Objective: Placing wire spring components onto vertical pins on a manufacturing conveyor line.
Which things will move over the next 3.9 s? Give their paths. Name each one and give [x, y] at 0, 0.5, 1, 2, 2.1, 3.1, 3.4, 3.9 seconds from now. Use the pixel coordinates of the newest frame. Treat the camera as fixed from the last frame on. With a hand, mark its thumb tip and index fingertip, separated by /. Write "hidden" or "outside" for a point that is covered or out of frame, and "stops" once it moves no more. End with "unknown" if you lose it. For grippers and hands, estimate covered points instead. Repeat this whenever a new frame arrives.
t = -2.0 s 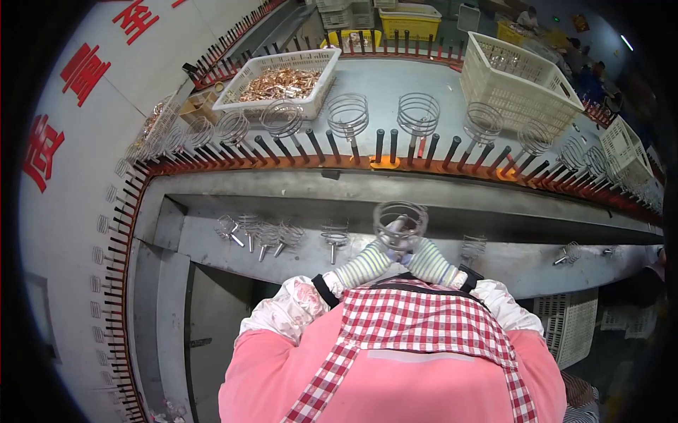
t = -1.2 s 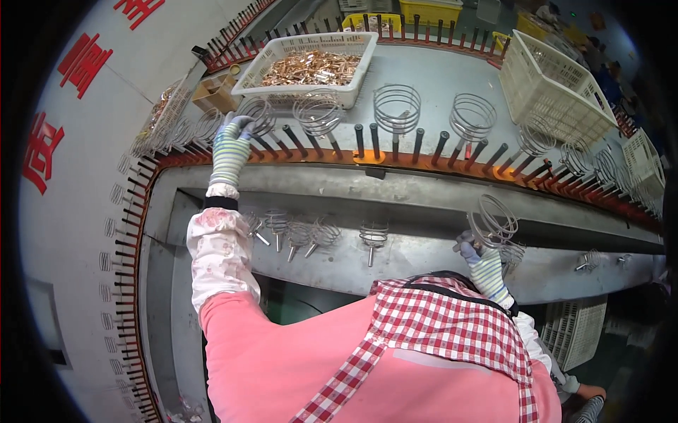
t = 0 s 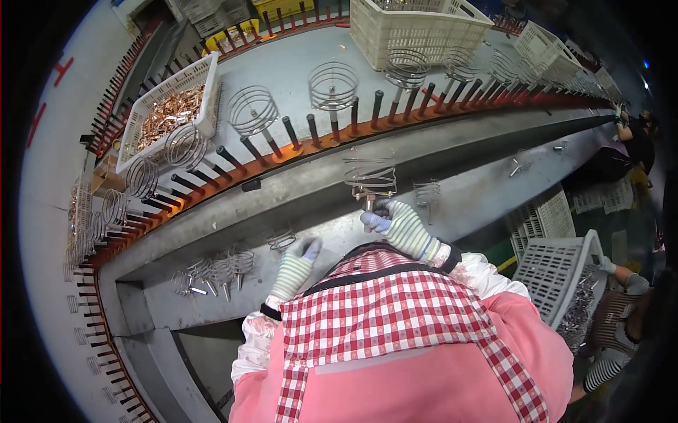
wire spring holder: [370, 177] [390, 170] [453, 165] [495, 151] [491, 151] [537, 135] [541, 132] [514, 132]
left hand: [319, 244]/[317, 240] [400, 196]/[403, 199] [451, 190]/[451, 197] [494, 170]/[490, 180] [494, 167]/[494, 178] [534, 145]/[544, 156] [546, 143]/[545, 153] [526, 151]/[518, 151]
right hand: [363, 216]/[365, 214] [431, 190]/[432, 176] [471, 168]/[465, 159] [514, 146]/[504, 146] [521, 133]/[511, 132] [546, 134]/[537, 131] [548, 153]/[541, 149] [556, 166]/[550, 163]

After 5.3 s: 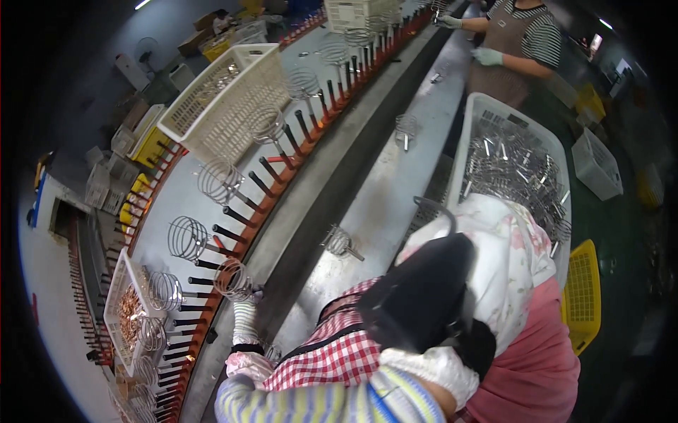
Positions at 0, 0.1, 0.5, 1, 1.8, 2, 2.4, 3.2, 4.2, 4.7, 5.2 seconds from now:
wire spring holder: [233, 280] [238, 274] [250, 269] [274, 257] [256, 204] [253, 205] [268, 208] [302, 172] [319, 196] [314, 199] [300, 193]
small black pin cap: hidden hidden hidden hidden hidden hidden hidden hidden [199, 332] [195, 314] [179, 297]
left hand: [262, 289]/[260, 285] [272, 287]/[269, 283] [274, 275]/[271, 276] [290, 262]/[286, 260] [274, 217]/[271, 210] [275, 216]/[268, 210] [299, 207]/[286, 199] [276, 281]/[273, 264] [216, 325]/[208, 326] [210, 316]/[194, 314] [250, 270]/[237, 263]
right hand: [425, 240]/[427, 226] [445, 213]/[445, 204] [496, 113]/[497, 117] [350, 44]/[349, 41] [308, 28]/[309, 26] [300, 19]/[293, 13] [313, 209]/[300, 201] [325, 201]/[324, 204] [336, 236]/[334, 228] [329, 239]/[327, 229] [323, 229]/[323, 219]

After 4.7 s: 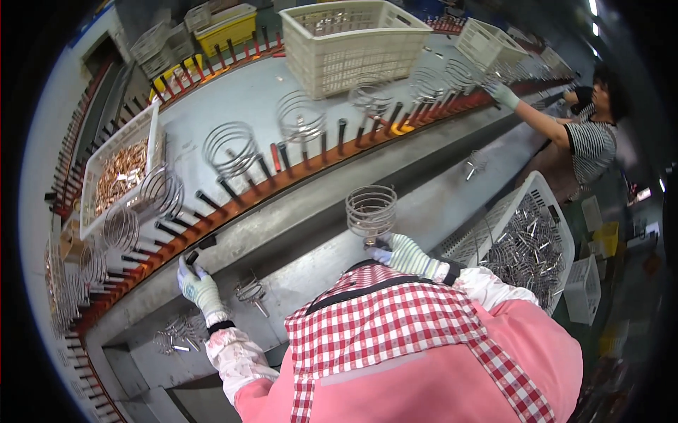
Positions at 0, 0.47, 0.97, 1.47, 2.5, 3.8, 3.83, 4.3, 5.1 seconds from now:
wire spring holder: [371, 213] [366, 201] [396, 178] [408, 174] [407, 173] [414, 175] [416, 176] [400, 173] [230, 75]
small black pin cap: [192, 257] [289, 136] stops
left hand: [196, 267]/[181, 256] [268, 244]/[260, 231] [403, 212]/[396, 204] [425, 195]/[415, 197] [423, 194]/[413, 196] [425, 197]/[417, 201] [426, 198]/[417, 202] [418, 195]/[407, 199] [265, 82]/[253, 95]
right hand: [368, 252]/[366, 243] [374, 240]/[372, 232] [404, 216]/[398, 205] [493, 185]/[489, 183] [510, 231]/[515, 238] [458, 321]/[454, 330] [472, 307]/[467, 316] [501, 263]/[499, 262] [502, 266]/[502, 268]

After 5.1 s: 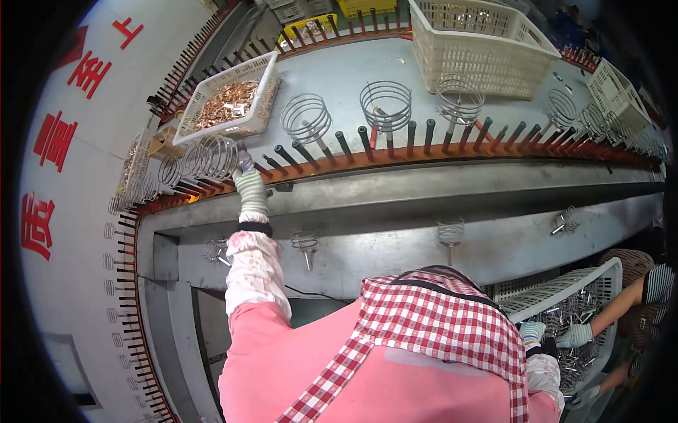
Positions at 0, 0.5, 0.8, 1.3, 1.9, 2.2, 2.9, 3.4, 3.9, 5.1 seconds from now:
wire spring holder: [215, 158] [205, 165] [198, 165] hidden hidden hidden hidden hidden hidden hidden
wire spring holder: hidden hidden hidden [492, 207] [334, 203] [272, 162] [220, 165] [239, 142] hidden hidden
left hand: [243, 152]/[246, 154] [230, 163]/[226, 164] [212, 163]/[218, 165] [261, 201]/[249, 196] [377, 227]/[388, 206] [309, 166]/[321, 159] [259, 163]/[255, 158] [360, 202]/[358, 188] [373, 198]/[367, 178] [411, 175]/[400, 151]
right hand: [521, 330]/[523, 330] [531, 315]/[540, 307] [542, 319]/[551, 316] [528, 215]/[521, 212] [396, 205]/[382, 209] [407, 221]/[395, 219] [466, 247]/[460, 242] [471, 243]/[465, 236] [510, 287]/[506, 276] [544, 348]/[542, 349]

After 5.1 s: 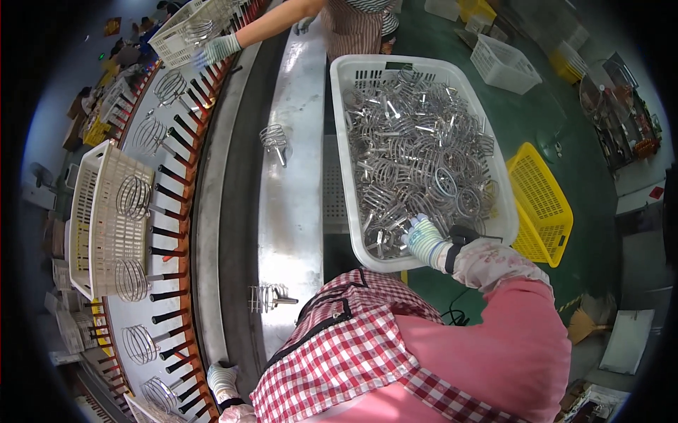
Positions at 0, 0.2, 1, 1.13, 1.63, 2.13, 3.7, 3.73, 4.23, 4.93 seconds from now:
wire spring holder: hidden hidden hidden hidden [406, 116] [378, 53] [198, 16] stops
left hand: [236, 368]/[221, 367] [235, 360]/[218, 358] [234, 317]/[218, 319] [234, 309]/[219, 312] [225, 271]/[208, 272] [234, 198]/[222, 207] [177, 105]/[177, 110] [177, 107]/[177, 112] [218, 101]/[196, 114] [290, 31]/[275, 42]
right hand: [409, 243]/[411, 241] [411, 224]/[412, 221] [423, 169]/[430, 164] [423, 156]/[428, 154] [422, 111]/[425, 111] [386, 48]/[389, 46] [378, 43]/[382, 50] [376, 38]/[380, 46] [369, 24]/[378, 31] outside/[313, 8]

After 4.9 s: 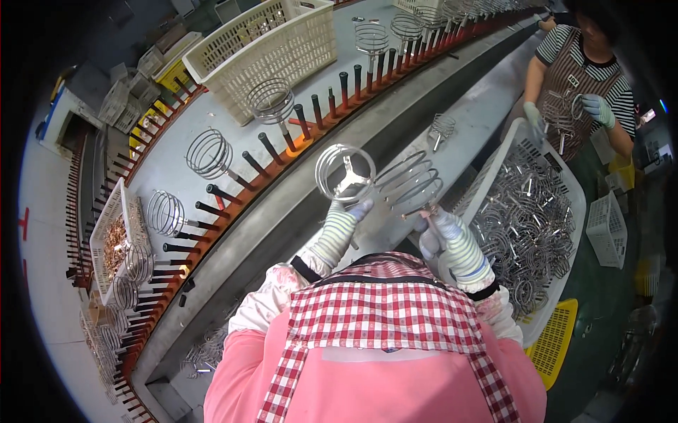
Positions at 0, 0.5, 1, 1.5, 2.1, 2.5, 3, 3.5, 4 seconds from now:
wire spring holder: [345, 173] [413, 107] [306, 45] [309, 43] outside outside hidden hidden hidden
wire spring holder: [409, 184] [441, 154] [476, 123] [488, 108] [513, 85] [526, 132] [527, 131] stops
left hand: [371, 207]/[354, 188] [396, 178]/[397, 171] [309, 78]/[303, 79] [301, 84]/[294, 86] [430, 94]/[420, 80] outside outside outside [446, 72]/[446, 57]
right hand: [439, 208]/[418, 225] [471, 175]/[458, 200] [506, 142]/[485, 160] [512, 126]/[496, 142] [522, 106]/[508, 111] [532, 148]/[534, 150] [537, 148]/[539, 146] [539, 147]/[542, 148] [537, 144]/[539, 143]

